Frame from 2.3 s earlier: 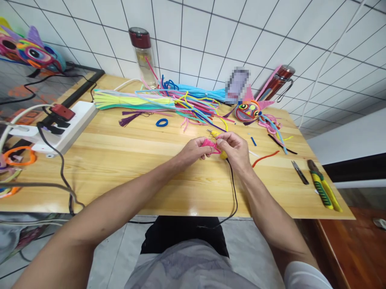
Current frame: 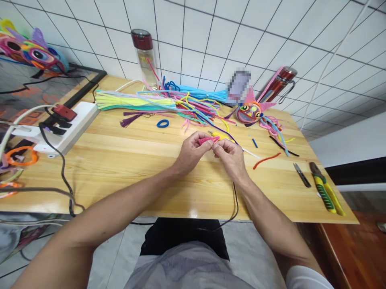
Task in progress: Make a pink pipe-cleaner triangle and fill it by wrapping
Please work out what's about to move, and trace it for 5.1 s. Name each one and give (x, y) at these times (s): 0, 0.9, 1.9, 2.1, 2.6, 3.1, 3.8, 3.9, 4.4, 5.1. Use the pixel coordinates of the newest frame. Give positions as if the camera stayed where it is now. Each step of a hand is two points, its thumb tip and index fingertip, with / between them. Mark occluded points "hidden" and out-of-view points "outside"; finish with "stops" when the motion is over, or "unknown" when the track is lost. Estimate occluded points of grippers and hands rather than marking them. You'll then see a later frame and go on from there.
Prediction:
left hand: (217, 142)/(209, 141) (214, 139)/(209, 143) (216, 139)/(210, 140) (215, 139)/(209, 143) (214, 138)/(209, 141) (214, 139)/(209, 142) (220, 145)/(210, 141) (220, 146)/(210, 142) (220, 149)/(210, 142) (220, 142)/(211, 143)

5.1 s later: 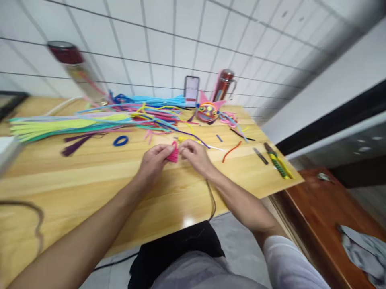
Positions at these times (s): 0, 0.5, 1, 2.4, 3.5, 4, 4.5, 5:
left hand: (178, 148)/(172, 151) (167, 140)/(170, 148) (172, 146)/(172, 153) (172, 148)/(171, 152) (175, 149)/(172, 156) stops

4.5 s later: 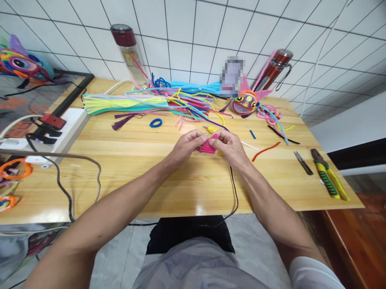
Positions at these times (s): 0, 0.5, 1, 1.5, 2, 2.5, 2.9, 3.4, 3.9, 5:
pink pipe-cleaner triangle: (209, 145) (208, 145) (206, 145) (206, 142) (206, 144) (208, 140) (206, 140) (207, 140) (206, 140) (205, 136)
left hand: (211, 137)/(204, 143) (212, 139)/(208, 143) (210, 136)/(205, 142) (204, 131)/(204, 140) (209, 136)/(204, 141) (207, 136)/(205, 136) (208, 137)/(203, 140) (208, 137)/(205, 142) (205, 133)/(205, 140) (208, 143)/(202, 124)
right hand: (205, 140)/(211, 142) (204, 141)/(213, 138) (203, 141)/(210, 136) (206, 137)/(211, 132) (204, 139)/(208, 133) (208, 136)/(213, 129) (207, 139)/(210, 134) (205, 141)/(209, 138) (205, 139)/(210, 133) (209, 134)/(210, 133)

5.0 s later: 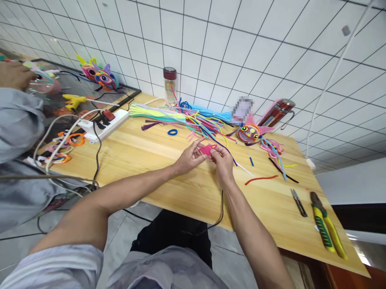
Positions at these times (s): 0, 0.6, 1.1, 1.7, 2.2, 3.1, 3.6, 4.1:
pink pipe-cleaner triangle: (207, 150) (207, 149) (200, 148) (205, 149) (206, 150) (203, 155) (203, 154) (202, 158)
left hand: (208, 156)/(207, 140) (205, 151)/(209, 150) (200, 147)/(202, 152) (207, 154)/(204, 157) (207, 154)/(207, 156) (202, 150)/(201, 156) (202, 148)/(202, 152) (204, 152)/(202, 155)
right hand: (210, 149)/(212, 149) (213, 148)/(213, 146) (214, 146)/(214, 146) (209, 148)/(210, 150) (208, 149)/(209, 154) (202, 154)/(207, 155) stops

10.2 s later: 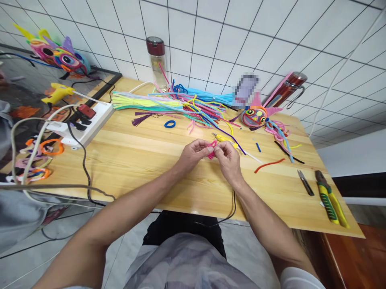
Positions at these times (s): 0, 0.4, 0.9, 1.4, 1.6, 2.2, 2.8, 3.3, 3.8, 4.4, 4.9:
pink pipe-cleaner triangle: (212, 150) (212, 151) (216, 147) (213, 147) (212, 147) (214, 146) (208, 148) (202, 138) (191, 137) (201, 149) (200, 144)
left hand: (216, 149)/(210, 148) (216, 150)/(209, 151) (215, 147)/(210, 154) (208, 137)/(209, 147) (216, 149)/(210, 150) (211, 142)/(209, 146) (207, 134)/(214, 145) (212, 141)/(209, 142) (197, 128)/(198, 127) (207, 143)/(203, 142) (205, 142)/(199, 138)
right hand: (213, 146)/(216, 152) (212, 145)/(215, 150) (220, 143)/(217, 143) (215, 146)/(216, 149) (214, 146)/(216, 150) (216, 145)/(217, 149) (213, 147)/(214, 150) (220, 142)/(220, 139) (232, 129)/(232, 129) (227, 120)/(228, 121) (260, 122)/(260, 124)

